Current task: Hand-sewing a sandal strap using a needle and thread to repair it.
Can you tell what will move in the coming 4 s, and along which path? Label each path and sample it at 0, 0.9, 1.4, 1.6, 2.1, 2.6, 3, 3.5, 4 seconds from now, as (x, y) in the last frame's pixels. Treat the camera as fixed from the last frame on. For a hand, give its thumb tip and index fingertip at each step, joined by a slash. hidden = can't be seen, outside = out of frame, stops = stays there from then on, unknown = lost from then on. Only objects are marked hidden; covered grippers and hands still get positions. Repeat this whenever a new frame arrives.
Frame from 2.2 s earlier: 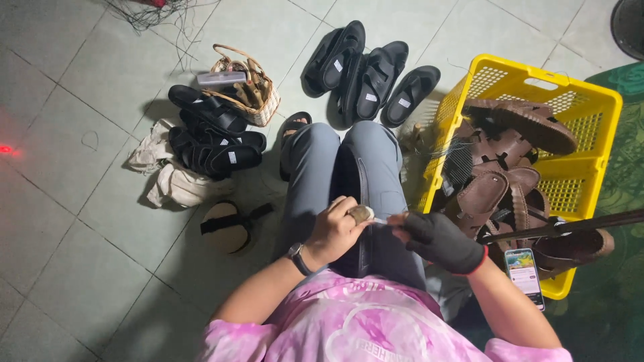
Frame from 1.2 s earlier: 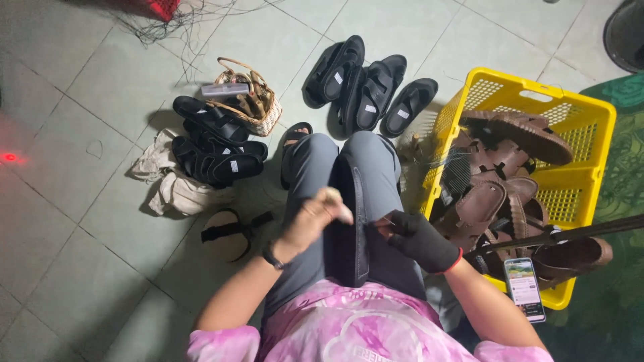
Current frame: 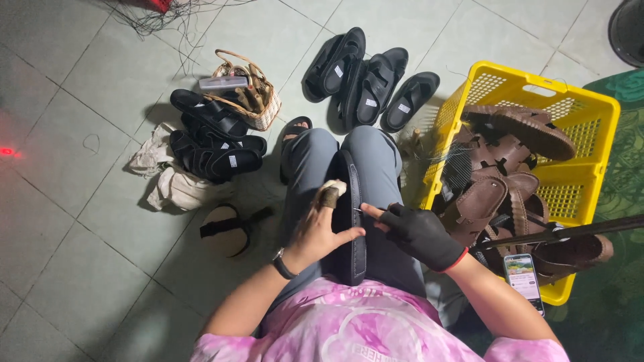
sewing needle (awl) with thread: (360, 210) (365, 213) (363, 209) (363, 208) (362, 212) (380, 223) (483, 159) (383, 217) (387, 206)
left hand: (367, 235)/(340, 185) (360, 234)/(345, 181) (365, 232)/(344, 206) (348, 221)/(353, 221) (353, 219)/(348, 200) (372, 224)/(358, 225) (369, 235)/(354, 225) (329, 193)/(340, 199) (352, 218)/(341, 205)
right hand: (381, 228)/(365, 203) (388, 239)/(381, 225) (377, 229)/(376, 215) (376, 225)/(377, 213) (387, 231)/(377, 212) (398, 241)/(392, 227) (469, 184)/(473, 173) (379, 234)/(376, 216) (375, 224)/(373, 218)

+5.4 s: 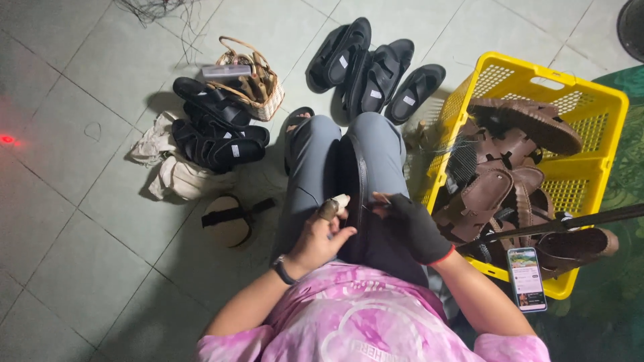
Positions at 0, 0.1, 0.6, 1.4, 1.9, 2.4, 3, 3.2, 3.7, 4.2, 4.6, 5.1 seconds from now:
sewing needle (awl) with thread: (382, 199) (395, 207) (360, 202) (357, 197) (359, 204) (376, 203) (369, 198) (366, 200) (364, 200) (358, 200) (373, 219) (445, 177)
left hand: (359, 230)/(347, 201) (340, 214)/(328, 197) (360, 218)/(336, 164) (354, 225)/(342, 176) (358, 231)/(349, 183) (329, 197)/(322, 189) (365, 223)/(355, 181) (362, 221)/(353, 179) (355, 222)/(347, 215) (352, 208)/(347, 197) (369, 207)/(359, 213) (367, 215)/(352, 218)
right hand: (380, 212)/(374, 196) (402, 217)/(398, 200) (378, 221)/(365, 194) (382, 220)/(373, 207) (370, 219)/(369, 207) (385, 220)/(386, 203) (391, 219)/(381, 203) (393, 220)/(368, 197) (380, 215)/(374, 200) (383, 220)/(373, 200) (399, 241)/(396, 226) (432, 203)/(434, 181)

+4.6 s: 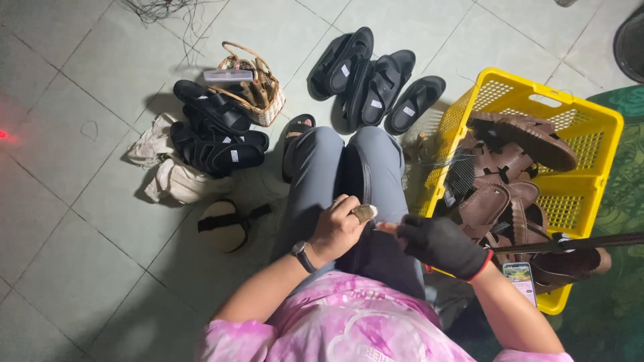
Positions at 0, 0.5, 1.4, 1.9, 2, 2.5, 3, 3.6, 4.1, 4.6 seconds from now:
black sandal: (353, 201) (354, 202) (354, 211) (353, 211) (353, 209) (354, 209) (353, 209) (347, 210) (349, 214) (353, 213)
sewing needle (awl) with thread: (376, 224) (449, 186) (415, 181) (394, 210) (391, 209) (410, 188) (366, 200) stops
left hand: (373, 212)/(363, 218) (371, 221)/(356, 224) (358, 216)/(339, 206) (335, 178)/(351, 189) (353, 205)/(350, 205) (345, 202)/(326, 186) (371, 224)/(352, 176) (363, 226)/(348, 176) (360, 225)/(352, 184) (365, 224)/(347, 196)
right hand: (402, 248)/(399, 233) (435, 211)/(438, 189) (431, 209)/(423, 184) (382, 222)/(381, 219) (383, 219)/(382, 217) (414, 192)/(416, 181) (382, 218)/(371, 196) (382, 222)/(371, 206) (387, 228)/(375, 206) (381, 212)/(377, 204)

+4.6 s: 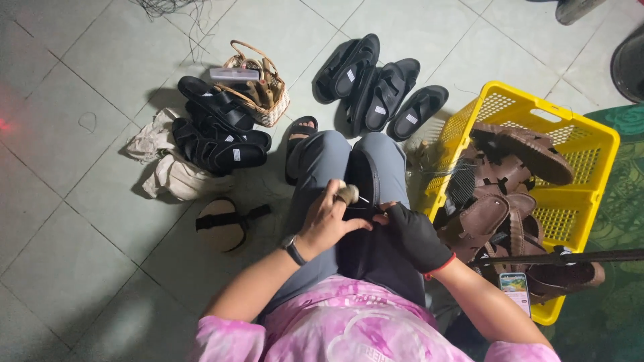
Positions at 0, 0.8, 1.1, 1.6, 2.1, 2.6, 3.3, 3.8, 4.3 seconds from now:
sewing needle (awl) with thread: (367, 201) (375, 206) (385, 225) (499, 165) (389, 213) (402, 204) (375, 202) (362, 199) (367, 201)
left hand: (370, 224)/(352, 196) (372, 211)/(364, 202) (373, 213)/(364, 218) (373, 225)/(363, 219) (348, 193)/(354, 200) (363, 216)/(351, 200) (378, 232)/(361, 180) (365, 228)/(350, 174) (365, 226)/(355, 172)
right hand: (385, 213)/(381, 205) (399, 235)/(388, 209) (407, 244)/(404, 231) (490, 188)/(496, 179) (381, 232)/(382, 217) (382, 217)/(384, 212) (392, 222)/(382, 203) (385, 217)/(372, 199) (393, 229)/(380, 207)

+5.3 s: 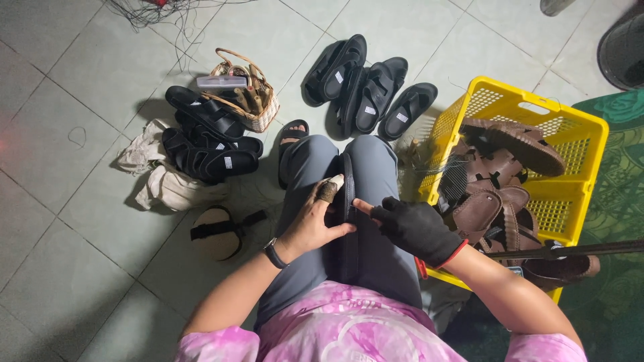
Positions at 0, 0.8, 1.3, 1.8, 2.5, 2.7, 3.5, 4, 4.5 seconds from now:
sewing needle (awl) with thread: (353, 202) (361, 202) (357, 204) (357, 202) (373, 209) (448, 187) (387, 203) (368, 188) (367, 177)
left hand: (354, 228)/(342, 173) (364, 226)/(346, 191) (350, 214)/(343, 193) (349, 214)/(346, 197) (366, 221)/(355, 225) (365, 228)/(357, 228) (331, 190)/(340, 199) (343, 210)/(326, 194) (361, 223)/(347, 180)
right hand: (381, 227)/(370, 211) (374, 222)/(373, 205) (374, 219)/(369, 199) (382, 222)/(371, 205) (389, 230)/(382, 217) (450, 189)/(454, 186) (368, 221)/(369, 216) (368, 211)/(370, 198) (353, 197)/(360, 174)

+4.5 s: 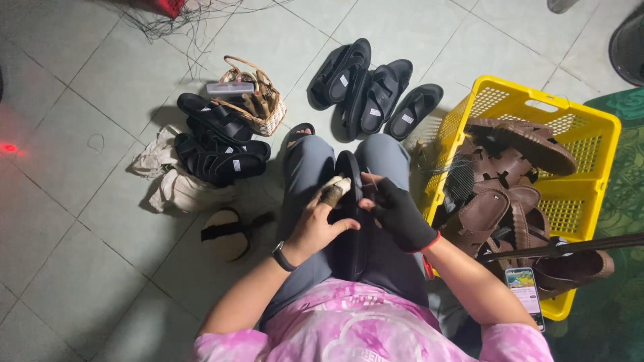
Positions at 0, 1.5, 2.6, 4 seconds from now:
sewing needle (awl) with thread: (369, 179) (359, 212) (366, 208) (362, 213)
left hand: (364, 225)/(349, 182) (358, 230)/(347, 194) (362, 229)/(353, 194) (362, 223)/(352, 213)
right hand: (356, 199)/(363, 176) (384, 233)/(369, 214) (394, 231)/(371, 205) (395, 237)/(379, 217)

